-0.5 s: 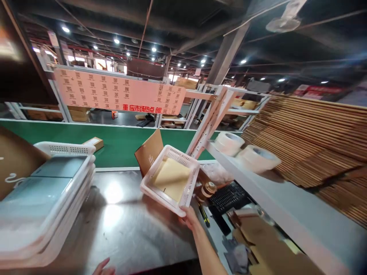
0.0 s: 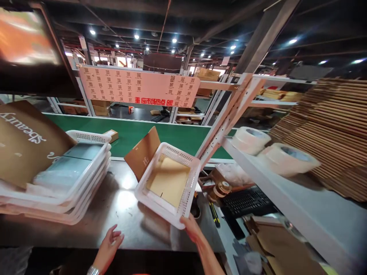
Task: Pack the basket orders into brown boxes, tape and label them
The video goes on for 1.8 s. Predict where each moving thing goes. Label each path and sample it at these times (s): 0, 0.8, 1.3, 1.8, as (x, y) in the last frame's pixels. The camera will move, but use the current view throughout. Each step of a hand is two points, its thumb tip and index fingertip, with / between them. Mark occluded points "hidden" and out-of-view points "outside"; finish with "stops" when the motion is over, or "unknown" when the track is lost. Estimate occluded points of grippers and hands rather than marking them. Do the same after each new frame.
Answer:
white basket with cardboard flap: (168, 183) (127, 190) stops
large pale yellow envelope: (169, 181) (131, 186) (155, 163) (100, 204)
left hand: (122, 233)/(119, 226) (105, 238)/(108, 232) (88, 227)/(103, 218) (78, 229)/(100, 221)
right hand: (181, 220)/(177, 213) (138, 211)/(136, 193) (161, 180)/(160, 174) (128, 215)/(117, 207)

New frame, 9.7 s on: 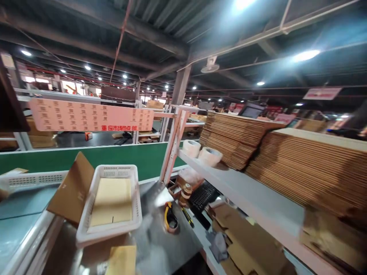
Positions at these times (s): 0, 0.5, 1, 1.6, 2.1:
small yellow packet: hidden hidden (135, 261) (127, 267) outside

